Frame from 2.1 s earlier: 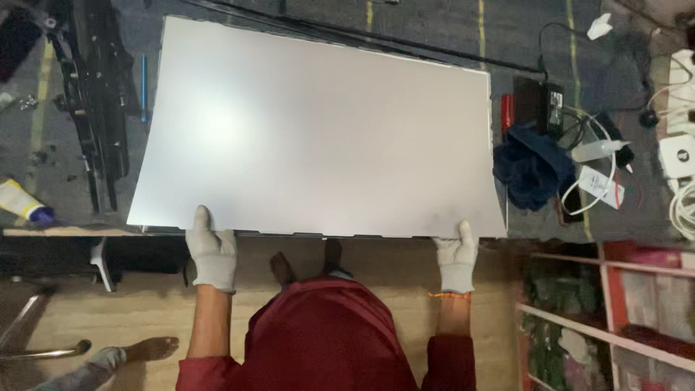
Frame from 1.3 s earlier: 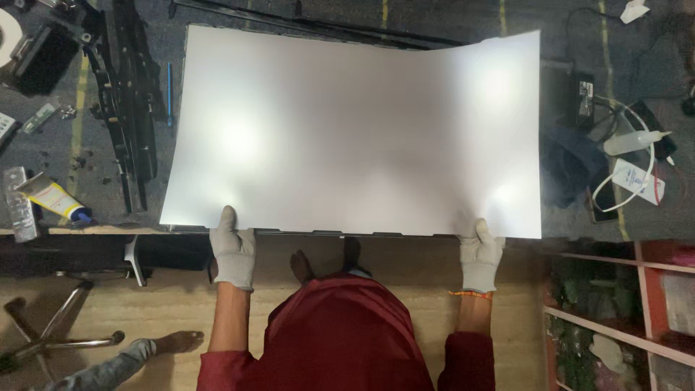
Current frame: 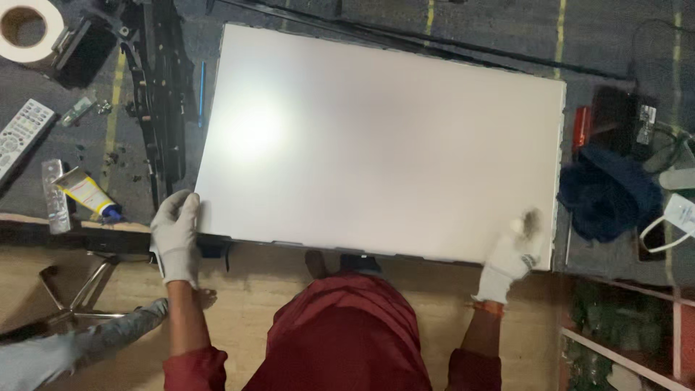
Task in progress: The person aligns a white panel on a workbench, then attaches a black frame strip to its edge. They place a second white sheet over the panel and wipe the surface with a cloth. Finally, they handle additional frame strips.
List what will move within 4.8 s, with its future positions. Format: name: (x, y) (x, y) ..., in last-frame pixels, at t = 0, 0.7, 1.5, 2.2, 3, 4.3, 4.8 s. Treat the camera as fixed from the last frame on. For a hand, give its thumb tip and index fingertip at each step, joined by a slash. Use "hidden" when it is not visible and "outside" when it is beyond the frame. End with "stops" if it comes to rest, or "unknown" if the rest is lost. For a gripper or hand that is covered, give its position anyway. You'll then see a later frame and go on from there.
large white sheet: (382, 152) (380, 163) (378, 163) (386, 162) (382, 156) (365, 117) (368, 122)
left hand: (194, 196)/(187, 190) (204, 152)/(195, 157) (205, 155)/(199, 156) (219, 80)/(217, 80) (228, 85)/(215, 82) (232, 62)/(226, 56) (231, 74)/(225, 67)
right hand: (516, 221)/(537, 210) (408, 76)/(407, 66) (406, 72)/(406, 74) (409, 72)/(409, 69) (274, 67)/(277, 48) (277, 51)/(278, 40) (279, 55)/(278, 40)

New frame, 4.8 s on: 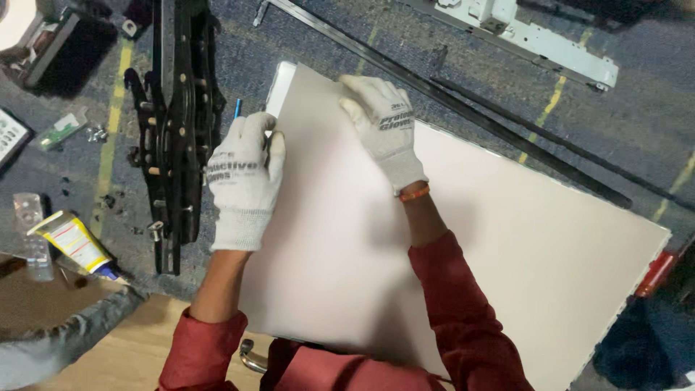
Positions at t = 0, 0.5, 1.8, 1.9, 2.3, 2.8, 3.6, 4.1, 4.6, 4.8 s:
large white sheet: (432, 248) (427, 248) (427, 251) (428, 251) (425, 250) (428, 253) (426, 257) stops
left hand: (277, 135)/(270, 123) (268, 115)/(257, 111) (285, 108)/(280, 102) (286, 105)/(276, 100) (286, 105)/(270, 101) (283, 105)/(265, 102) (319, 86)/(320, 62) (330, 82)/(327, 74) stops
right hand: (343, 103)/(346, 79) (354, 100)/(349, 80) (346, 94)/(350, 84) (343, 94)/(347, 80) (346, 86)/(347, 78) (342, 83)/(348, 77) (353, 100)/(351, 76) (357, 121)/(369, 89) (350, 104)/(357, 83) (350, 101)/(354, 84)

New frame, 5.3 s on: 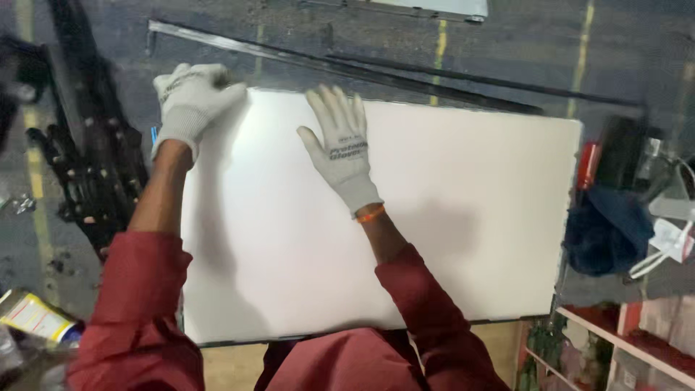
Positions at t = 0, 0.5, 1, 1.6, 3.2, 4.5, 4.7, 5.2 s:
dark blue cloth: (608, 231) (608, 231) (608, 231) (608, 231) (608, 231) (442, 262) (453, 249) (453, 246)
left hand: (241, 91)/(226, 94) (390, 184)/(379, 149) (383, 205)/(367, 168) (323, 262)/(314, 231) (174, 336)/(193, 303) (458, 283)/(460, 257) (459, 287)/(420, 254) (451, 275)/(449, 269)
right hand: (304, 129)/(318, 93) (482, 139)/(517, 119) (452, 174)/(482, 143) (270, 176)/(286, 124) (268, 230)/(258, 206) (507, 334)/(496, 271) (515, 299)/(501, 256) (467, 300)/(475, 258)

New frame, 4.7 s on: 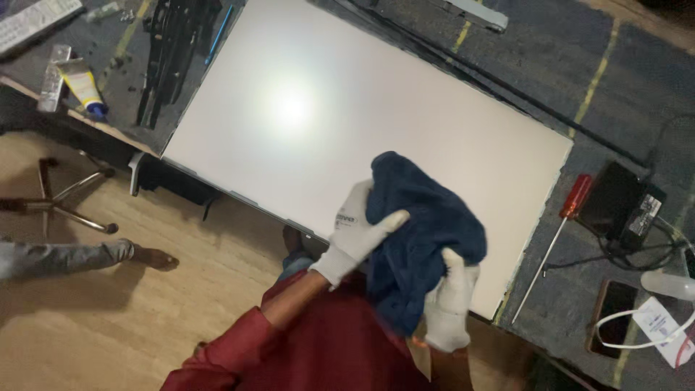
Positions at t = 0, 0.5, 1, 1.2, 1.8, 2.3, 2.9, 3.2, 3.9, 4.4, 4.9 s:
dark blue cloth: (421, 234) (422, 233) (496, 166) (504, 153) (374, 134) (463, 174) (257, 65) (290, 22) (426, 52) (315, 150) (548, 163)
left hand: (400, 211)/(380, 185) (400, 210)/(402, 213) (184, 152)/(160, 150) (161, 132)/(175, 137) (174, 144)/(183, 147) (174, 144)/(183, 146) (182, 144)/(190, 145) (185, 150)/(193, 151) (178, 151)/(184, 153) (170, 148)/(175, 153) (166, 147)/(169, 152)
right hand: (450, 250)/(456, 225) (407, 247)/(430, 213) (469, 164)/(497, 141) (474, 149)/(496, 120) (337, 147)/(343, 111) (405, 162)/(430, 128) (215, 98)/(211, 64) (258, 44)/(250, 7) (393, 49)/(387, 14) (296, 172)/(289, 138) (517, 150)/(542, 125)

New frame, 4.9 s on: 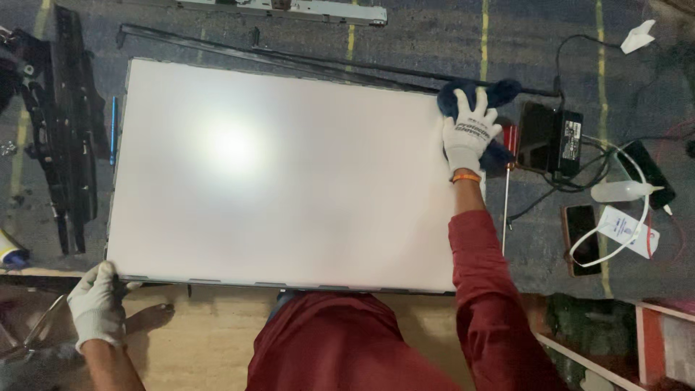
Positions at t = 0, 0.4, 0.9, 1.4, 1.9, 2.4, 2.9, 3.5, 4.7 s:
dark blue cloth: (476, 117) (290, 230) (405, 228) (264, 188) (351, 162) (538, 109) (475, 187) (543, 176) (523, 164)
left hand: (106, 258)/(113, 260) (102, 260)/(111, 262) (106, 256)/(105, 256) (103, 251)/(113, 249) (100, 259)/(105, 259) (100, 269)/(112, 275) (99, 266)/(112, 269) (105, 239)/(97, 234) (279, 234)/(282, 227)
right hand: (442, 121)/(454, 92) (283, 243)/(264, 217) (371, 246)/(371, 210) (259, 207)/(239, 183) (323, 189)/(319, 153) (504, 114)/(511, 85) (448, 197)/(461, 169) (526, 181)/(569, 160) (384, 74)/(387, 58)

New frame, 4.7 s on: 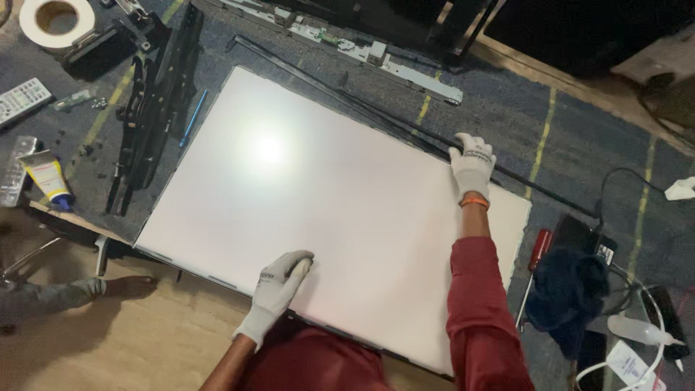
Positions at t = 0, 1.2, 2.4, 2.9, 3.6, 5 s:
long black frame strip: (462, 149) (474, 133) (350, 277) (348, 276) (358, 265) (394, 187)
left hand: (307, 262)/(309, 255) (307, 248)/(309, 239) (205, 221)/(192, 210) (202, 218)/(205, 203) (202, 215)/(216, 207) (242, 235)/(255, 229)
right hand: (445, 148)/(452, 135) (450, 131)/(449, 118) (366, 275)/(362, 256) (365, 274)/(361, 256) (374, 267)/(372, 249) (397, 191)/(396, 176)

